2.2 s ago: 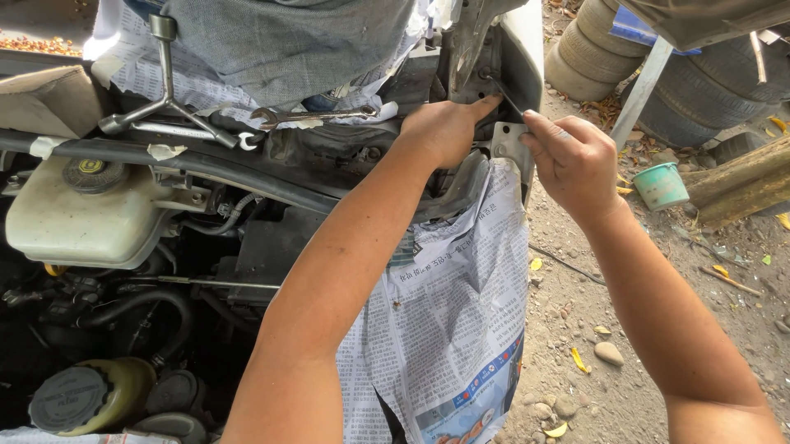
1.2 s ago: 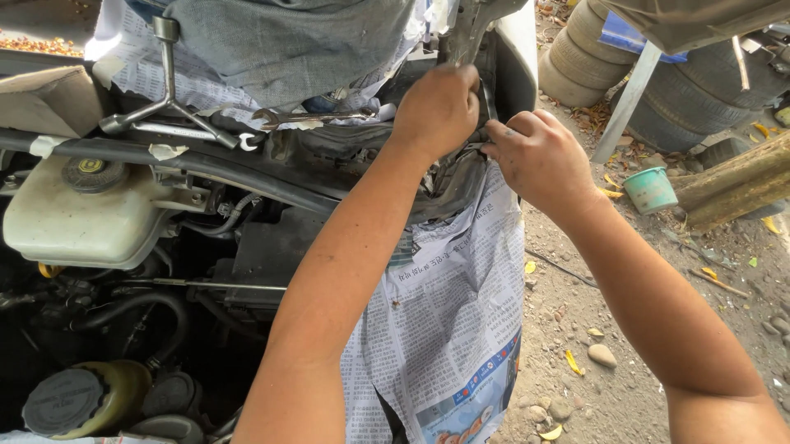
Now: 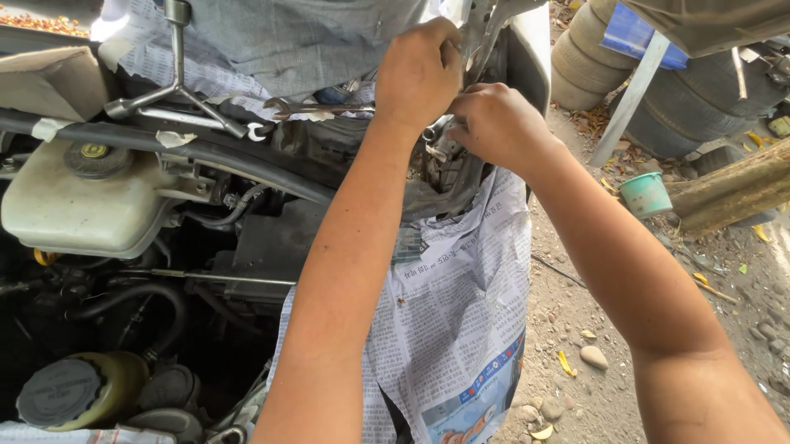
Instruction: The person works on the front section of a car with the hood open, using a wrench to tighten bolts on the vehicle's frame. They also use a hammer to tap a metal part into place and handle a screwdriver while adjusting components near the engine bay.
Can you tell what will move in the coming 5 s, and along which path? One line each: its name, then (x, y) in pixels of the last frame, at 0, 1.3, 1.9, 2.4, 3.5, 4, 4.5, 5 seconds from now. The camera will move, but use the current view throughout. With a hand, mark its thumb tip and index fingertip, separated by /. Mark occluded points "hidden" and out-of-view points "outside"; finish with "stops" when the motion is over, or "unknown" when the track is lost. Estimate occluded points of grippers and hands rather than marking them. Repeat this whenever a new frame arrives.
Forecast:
silver combination wrench: (442, 122) hidden (557, 75) (552, 121) (556, 93) (551, 87) hidden hidden
left hand: (449, 44)/(455, 42) (490, 55)/(477, 61) (504, 61)/(504, 51) (506, 107)/(494, 101) (507, 72)/(494, 68) (495, 68)/(494, 72) (517, 8)/(485, 75) (511, 13)/(486, 76)
right hand: (450, 137)/(449, 117) (478, 103)/(483, 108) (543, 86)/(544, 83) (573, 141)/(581, 117) (568, 116)/(580, 102) (561, 108)/(574, 103) (488, 105)/(494, 104) (504, 94)/(530, 95)

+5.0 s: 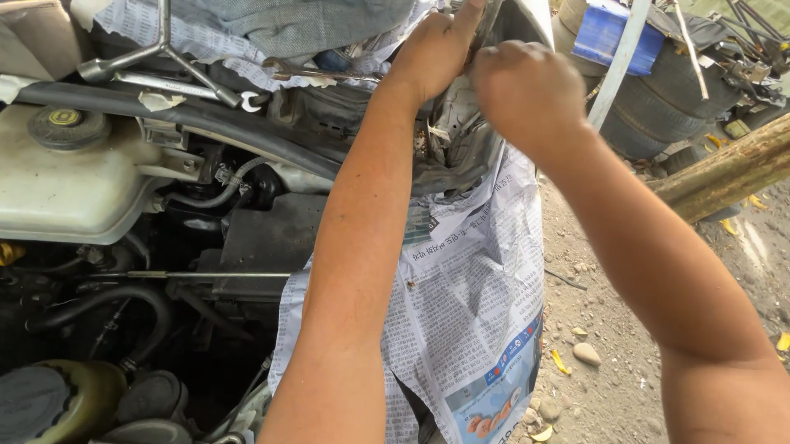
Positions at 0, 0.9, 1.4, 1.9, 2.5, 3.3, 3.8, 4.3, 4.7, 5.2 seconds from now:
silver combination wrench: hidden (532, 69) (532, 71) (528, 72) (521, 76) (532, 78) (497, 79) (524, 89) stops
left hand: outside/(458, 62) (484, 9)/(454, 66) (486, 15)/(455, 67) (486, 17)/(456, 66) (485, 15)/(455, 66) (492, 22)/(459, 67) (488, 37)/(474, 59) (479, 99)/(485, 100) (473, 116)/(502, 100) (462, 122)/(505, 93)
right hand: (478, 76)/(502, 77) (553, 93)/(557, 79) (554, 94)/(558, 81) (536, 95)/(544, 80) (530, 100)/(538, 86) (546, 104)/(548, 83) (506, 102)/(506, 88) (534, 108)/(537, 94) (528, 121)/(529, 102) (530, 120)/(536, 95)

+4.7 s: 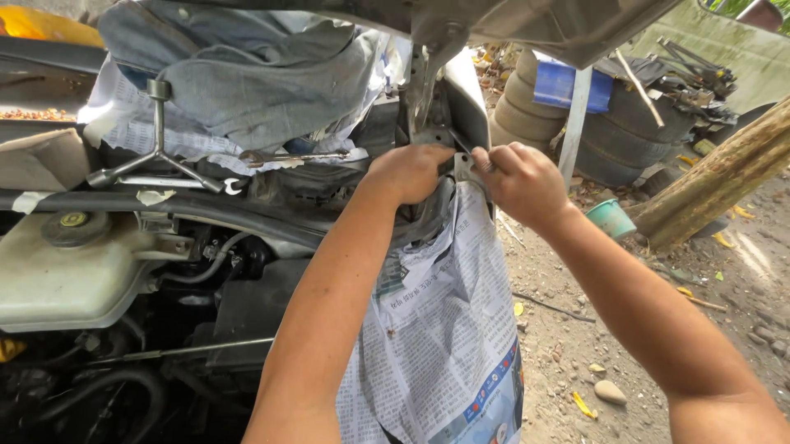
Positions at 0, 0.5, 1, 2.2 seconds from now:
silver combination wrench: (464, 144) (466, 144) (465, 126) hidden
left hand: (431, 170)/(456, 152) (422, 177)/(457, 146) (421, 175)/(455, 149) (434, 180)/(438, 179)
right hand: (479, 168)/(476, 152) (481, 167)/(482, 145) (485, 140)/(484, 128) (429, 153)/(429, 148)

